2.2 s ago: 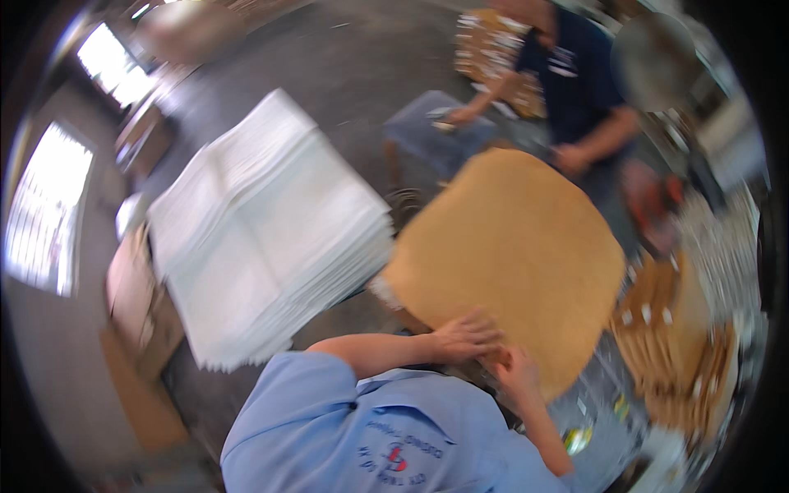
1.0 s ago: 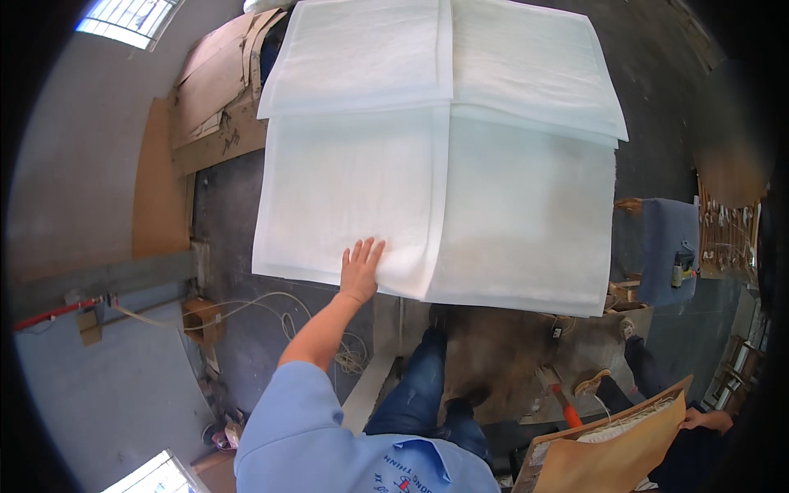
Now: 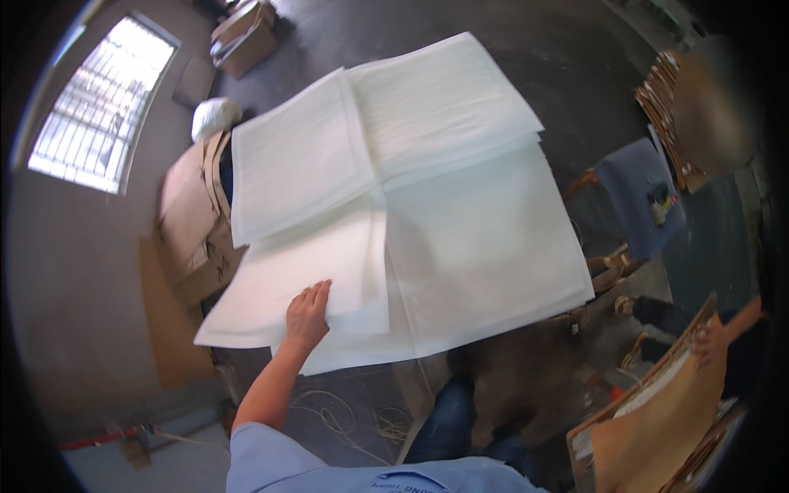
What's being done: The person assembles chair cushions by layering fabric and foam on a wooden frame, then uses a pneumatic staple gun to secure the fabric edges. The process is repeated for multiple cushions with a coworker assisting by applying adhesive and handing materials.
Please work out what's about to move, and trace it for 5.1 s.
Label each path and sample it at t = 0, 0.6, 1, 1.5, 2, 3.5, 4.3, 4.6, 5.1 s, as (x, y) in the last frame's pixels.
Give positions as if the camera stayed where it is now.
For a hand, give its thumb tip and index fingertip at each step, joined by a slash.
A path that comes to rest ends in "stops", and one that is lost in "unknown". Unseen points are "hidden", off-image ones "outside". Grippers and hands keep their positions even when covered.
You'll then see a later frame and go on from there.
wooden seat board with white foam: (308, 277) (281, 235) (508, 348) (696, 385) (722, 357) (665, 427) (656, 423) stops
left hand: (319, 303)/(323, 275) (108, 421)/(84, 359) unknown
right hand: (606, 489)/(613, 486) (598, 484)/(608, 481) (716, 428)/(705, 404) outside/(657, 476) unknown

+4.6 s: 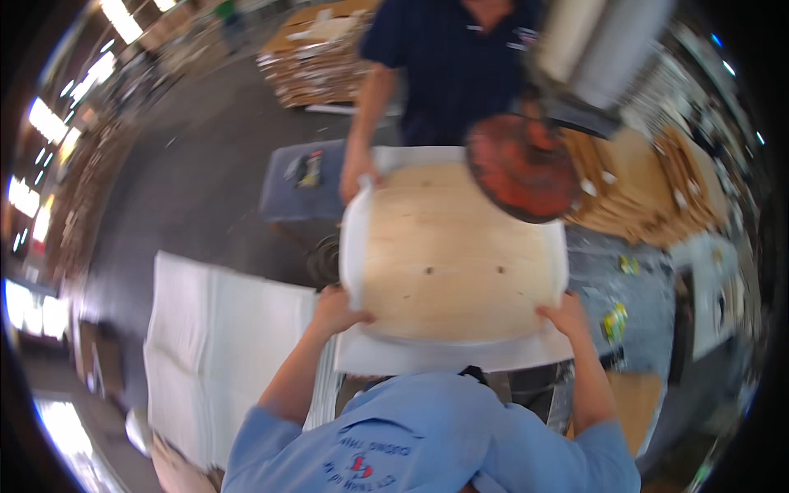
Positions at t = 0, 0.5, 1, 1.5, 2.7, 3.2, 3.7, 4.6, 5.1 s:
tan leather cover: (566, 230) (566, 230) (566, 230) (566, 230) (566, 230) (566, 230) (566, 230) (566, 230) (570, 256)
left hand: (368, 315)/(350, 294) (360, 310)/(351, 297) (358, 313)/(338, 297) (332, 304)/(335, 299) (345, 293)/(349, 300) (344, 291)/(350, 301) (411, 293)/(421, 262) (414, 295)/(419, 277) (516, 352)/(516, 357)
right hand: (533, 309)/(542, 296) (527, 303)/(541, 296) (540, 295)/(543, 295) (553, 292)/(549, 294) (550, 288)/(544, 297) (541, 294)/(549, 303) (481, 283)/(481, 262) (529, 278)/(529, 263) (540, 322)/(536, 327)

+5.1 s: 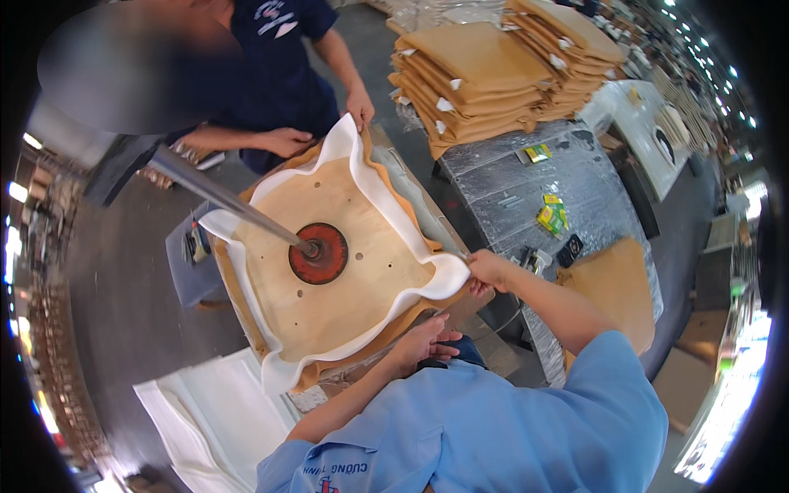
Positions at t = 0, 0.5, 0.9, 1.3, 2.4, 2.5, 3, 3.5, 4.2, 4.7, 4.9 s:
tan leather cover: (401, 216) (397, 189) (392, 179) (357, 328) (326, 371) (321, 379) (300, 391) (332, 359) (354, 338) (348, 344) (348, 346)
left hand: (440, 321)/(450, 322) (430, 285)/(455, 288) (433, 280)/(453, 304) (310, 380)/(308, 380) (298, 366)/(301, 383) (294, 366)/(296, 383) (282, 380)/(289, 398) (364, 357)/(353, 339) (344, 369)/(335, 365) (325, 382)/(319, 380) (348, 365)/(343, 359)
right hand: (457, 274)/(458, 279) (443, 279)/(471, 291) (451, 276)/(474, 290) (453, 264)/(471, 280) (305, 361)/(314, 386) (304, 365)/(315, 388) (313, 379)/(325, 386) (388, 342)/(379, 335) (412, 323)/(405, 319) (439, 303)/(433, 300) (421, 313)/(415, 311)

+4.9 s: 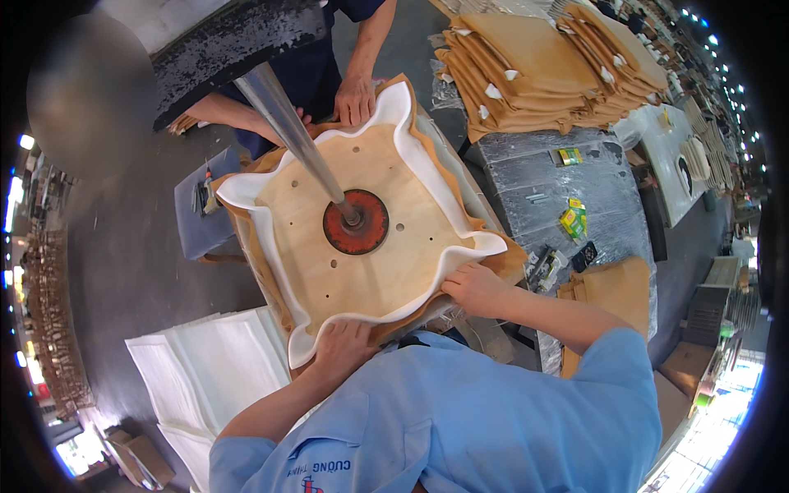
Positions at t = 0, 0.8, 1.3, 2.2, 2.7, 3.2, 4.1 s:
tan leather cover: (401, 325) (452, 280) (451, 300) (457, 278) (354, 331) (353, 335) (360, 340)
gray pneumatic staple gun: (545, 267) (545, 267) (549, 267) (496, 321) (464, 283) (452, 274) (451, 271)
left hand: (372, 339)/(367, 332) (402, 323)/(403, 305) (416, 323)/(411, 310) (426, 288)/(417, 284) (427, 276)/(416, 277) (424, 280)/(411, 274) (424, 276)/(419, 276)
right hand: (454, 295)/(448, 292) (536, 283)/(539, 281) (543, 265)/(553, 267) (481, 335)/(485, 315) (450, 294)/(455, 296) (437, 286)/(448, 284) (440, 285)/(449, 286)

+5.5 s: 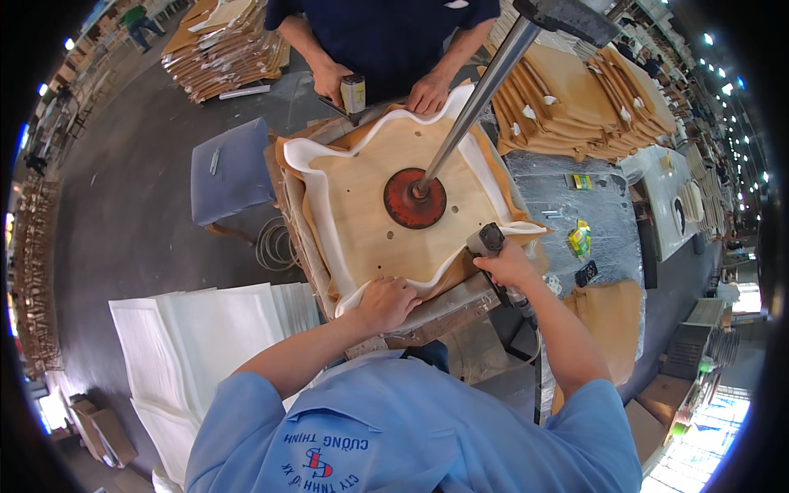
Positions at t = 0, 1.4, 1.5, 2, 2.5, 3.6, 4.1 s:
tan leather cover: (446, 277) (472, 254) (474, 255) (477, 254) (482, 249) (471, 257) (470, 258)
gray pneumatic staple gun: (487, 246) (442, 292) (443, 294) (480, 299) (503, 287) (486, 252) (491, 258)
left hand: (419, 303)/(408, 303) (415, 286)/(408, 291) (415, 287)/(408, 291) (434, 280)/(430, 272) (460, 271)/(449, 261) (464, 260)/(458, 259) (462, 260)/(455, 260)
right hand: (474, 260)/(483, 256) (426, 306)/(435, 308) (426, 306)/(436, 304) (460, 305)/(463, 301) (488, 293)/(490, 288) (476, 265)/(482, 260) (478, 269)/(484, 270)

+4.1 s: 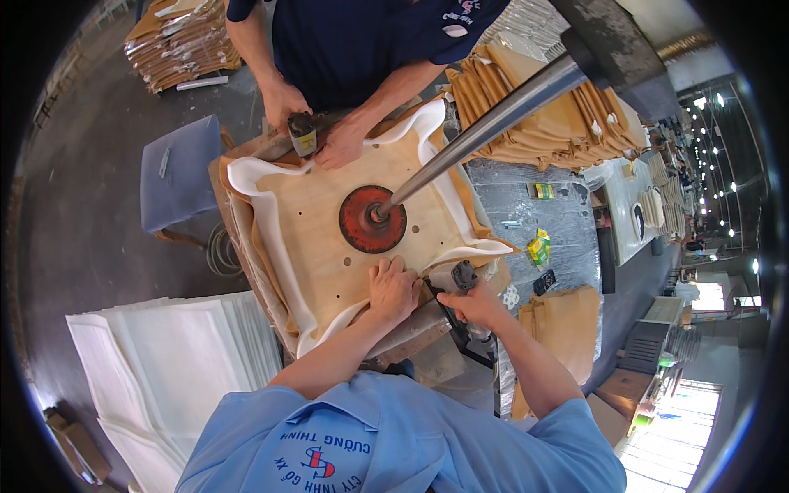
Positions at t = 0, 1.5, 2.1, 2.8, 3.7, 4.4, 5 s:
tan leather cover: (429, 281) (443, 273) (462, 264) (452, 264) (445, 265) (444, 268) (441, 271)
gray pneumatic staple gun: (451, 283) (444, 297) (436, 284) (441, 290) (441, 287) (432, 296) (430, 303)
left hand: (421, 283)/(413, 283) (411, 298)/(402, 297) (408, 296)/(401, 294) (406, 294)/(400, 294) (400, 297)/(393, 293) stops
right hand: (438, 295)/(444, 295) (430, 310)/(438, 312) (422, 298)/(434, 301) (426, 306)/(436, 308) (424, 300)/(432, 303) (414, 309)/(426, 308) (414, 318)/(423, 318)

